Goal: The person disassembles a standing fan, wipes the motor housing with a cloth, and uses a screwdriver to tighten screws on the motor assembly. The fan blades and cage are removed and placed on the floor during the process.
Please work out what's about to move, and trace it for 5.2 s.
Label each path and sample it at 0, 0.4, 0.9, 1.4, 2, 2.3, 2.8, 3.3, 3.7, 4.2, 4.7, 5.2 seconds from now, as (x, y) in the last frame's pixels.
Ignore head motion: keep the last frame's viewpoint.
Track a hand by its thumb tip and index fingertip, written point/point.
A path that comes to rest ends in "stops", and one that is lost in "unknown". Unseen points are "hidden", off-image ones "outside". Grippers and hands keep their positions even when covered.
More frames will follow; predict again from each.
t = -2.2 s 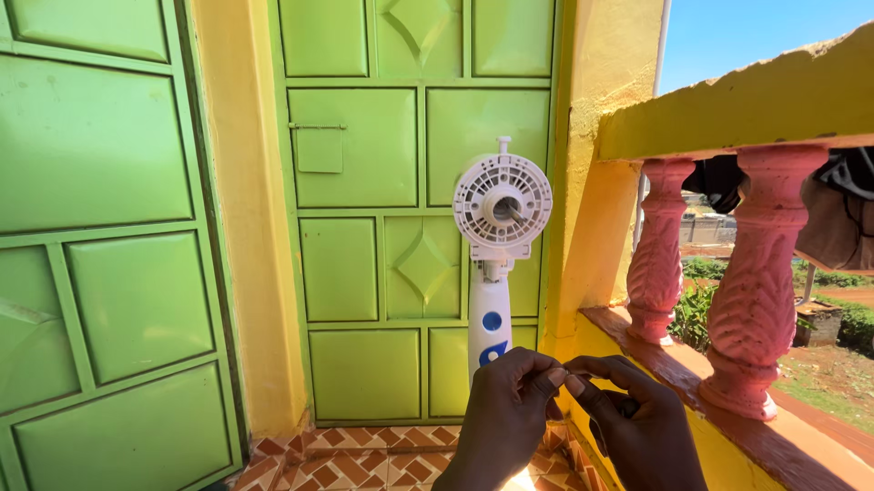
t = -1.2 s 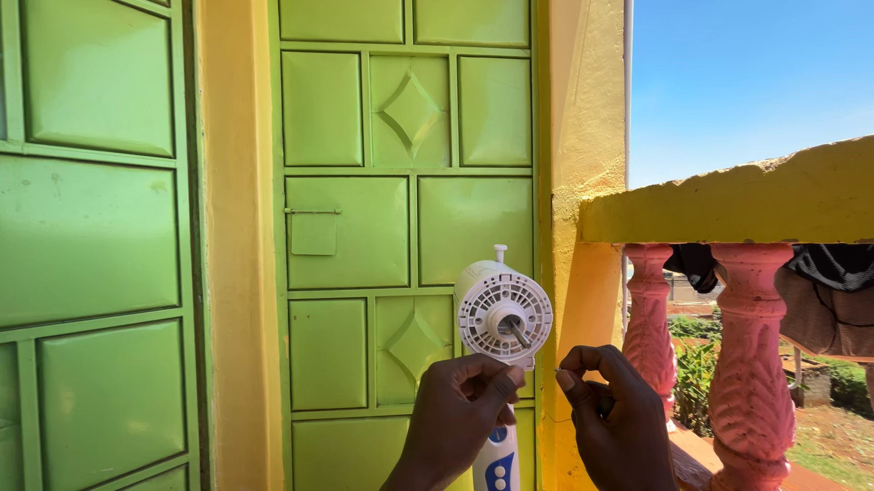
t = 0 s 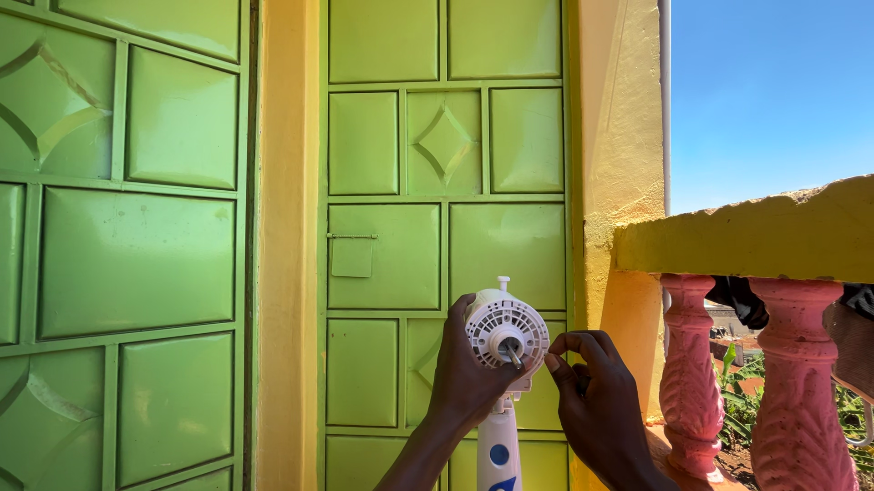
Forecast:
black-handled screwdriver: (580, 383) (575, 384) hidden hidden hidden hidden hidden (595, 275) (559, 314) (533, 316) (528, 327) (525, 328)
small metal screw: (548, 352) (543, 358) (523, 318) hidden hidden hidden hidden hidden hidden (497, 315) stops
left hand: (534, 366)/(473, 299) (527, 364)/(465, 304) (528, 361)/(469, 301) (525, 364)/(464, 300) (519, 362)/(461, 299) stops
right hand: (551, 358)/(558, 351) (548, 365)/(553, 356) (528, 325)/(534, 316) (510, 320)/(513, 309) (493, 318)/(504, 299) (493, 315)/(495, 291) (500, 313)/(514, 295) (572, 282)/(591, 276) (539, 293)/(556, 298) (549, 337)/(553, 302) (536, 346)/(540, 318) (511, 334)/(541, 326)

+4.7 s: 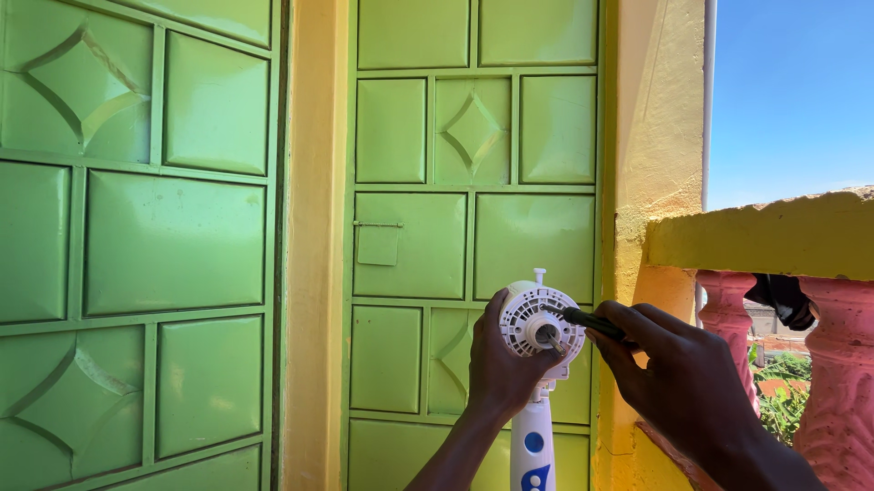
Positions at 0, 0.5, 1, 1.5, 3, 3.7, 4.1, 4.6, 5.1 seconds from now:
black-handled screwdriver: (586, 321) (583, 321) (576, 312) (571, 308) (555, 307) (576, 309) (570, 309) (557, 306) (560, 305)
left hand: (563, 355)/(502, 292) (564, 354)/(500, 293) (565, 353)/(500, 291) (557, 351)/(495, 293) (561, 352)/(498, 293) (567, 349)/(497, 288) (565, 319)/(563, 299) (549, 321)/(519, 323) (544, 326)/(566, 339)
right hand: (595, 340)/(600, 312) (568, 327)/(599, 320) (570, 324)/(589, 296) (579, 330)/(590, 300) (561, 325)/(568, 307) (554, 315)/(606, 334) (544, 314)/(599, 346) (562, 320)/(574, 306) (588, 321)/(598, 308)

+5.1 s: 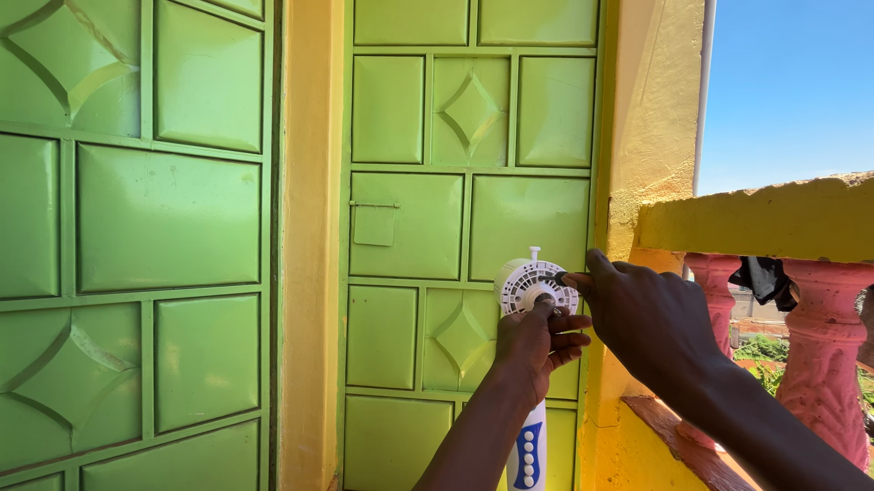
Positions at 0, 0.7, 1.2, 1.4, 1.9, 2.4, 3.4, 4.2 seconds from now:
left hand: (547, 301)/(567, 313) (557, 303)/(572, 323) (556, 305)/(572, 322) (557, 306)/(571, 327) (559, 311)/(571, 328) (558, 304)/(568, 327) (562, 316)/(566, 331) (565, 311)/(572, 326)
right hand: (591, 294)/(600, 283) (564, 302)/(571, 267) (580, 326)/(569, 279) (568, 324)/(582, 288) (586, 303)/(585, 290) (565, 309)/(593, 324) (609, 307)/(611, 295) (566, 285)/(585, 322)

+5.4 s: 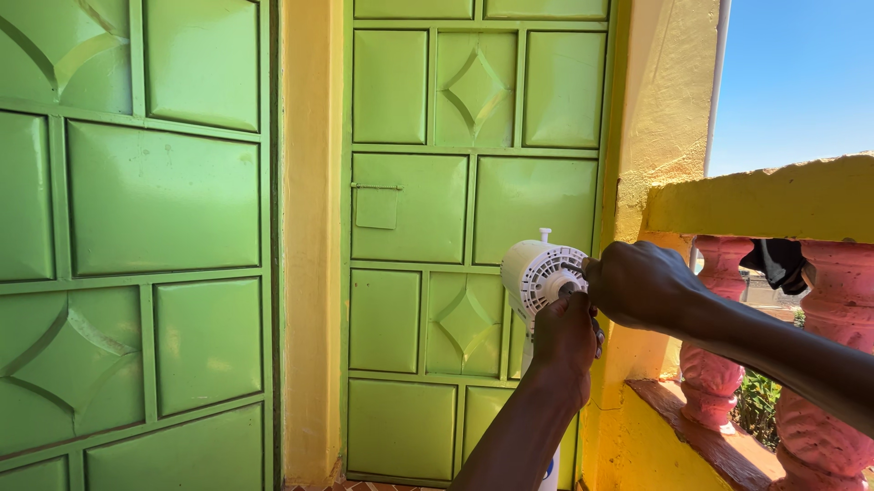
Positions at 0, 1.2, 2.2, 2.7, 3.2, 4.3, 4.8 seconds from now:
black-handled screwdriver: (582, 270) (622, 386) outside outside outside outside hidden
white standing fan body: (546, 281) outside stops
left hand: (586, 294)/(593, 312) (551, 398)/(560, 413) outside outside outside outside outside
right hand: (588, 276)/(616, 297) (622, 370)/(611, 365) outside outside outside outside unknown

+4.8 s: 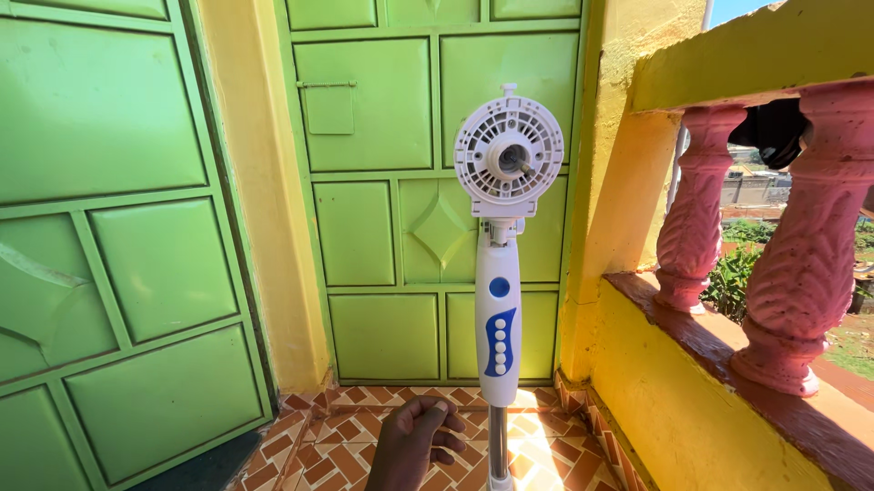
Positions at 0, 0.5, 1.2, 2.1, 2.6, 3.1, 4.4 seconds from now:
left hand: (440, 406)/(451, 413) (459, 332)/(468, 342) (521, 198)/(433, 148) (554, 163)/(474, 105) (550, 157)/(470, 110) (547, 177)/(449, 128) (516, 189)/(521, 203)

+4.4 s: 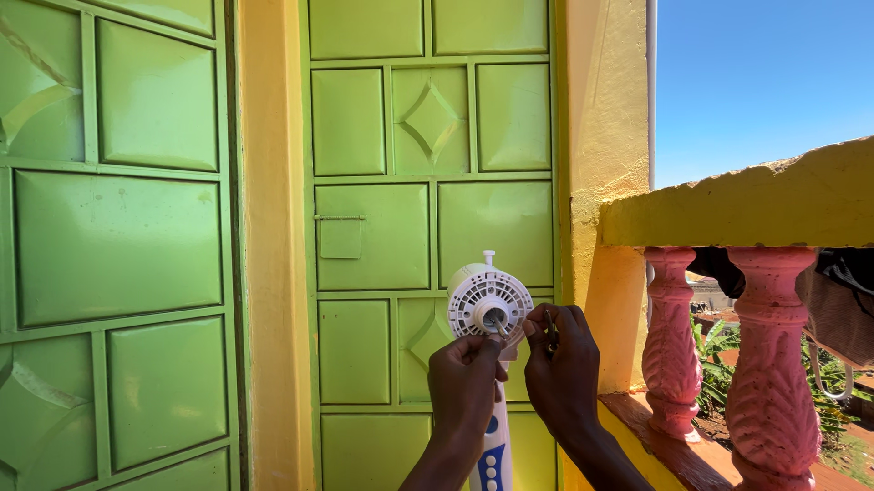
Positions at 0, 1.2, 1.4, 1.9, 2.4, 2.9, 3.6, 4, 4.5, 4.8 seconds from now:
black-handled screwdriver: (552, 334) (545, 309) (549, 316) (561, 328) (573, 340) (583, 351) (555, 356) (546, 349) (537, 341) (531, 327)
small metal screw: (523, 321) hidden hidden hidden (516, 320) (513, 317) (515, 320) (511, 318) (511, 317) (508, 311)
left hand: (496, 339)/(501, 349) (483, 339)/(451, 278) (482, 343)/(449, 282) (480, 345)/(448, 284) (481, 342)/(447, 285) (479, 341)/(443, 285) (477, 342)/(442, 285) (477, 344)/(443, 285) (478, 344)/(441, 285) (488, 353)/(431, 277)
right hand: (527, 324)/(534, 321) (517, 312)/(537, 299) (515, 316)/(514, 303) (518, 321)/(510, 300) (519, 327)/(520, 292) (555, 365)/(556, 345) (556, 374)/(560, 345) (541, 364)/(545, 338) (541, 352)/(554, 346) (543, 327)/(559, 328)

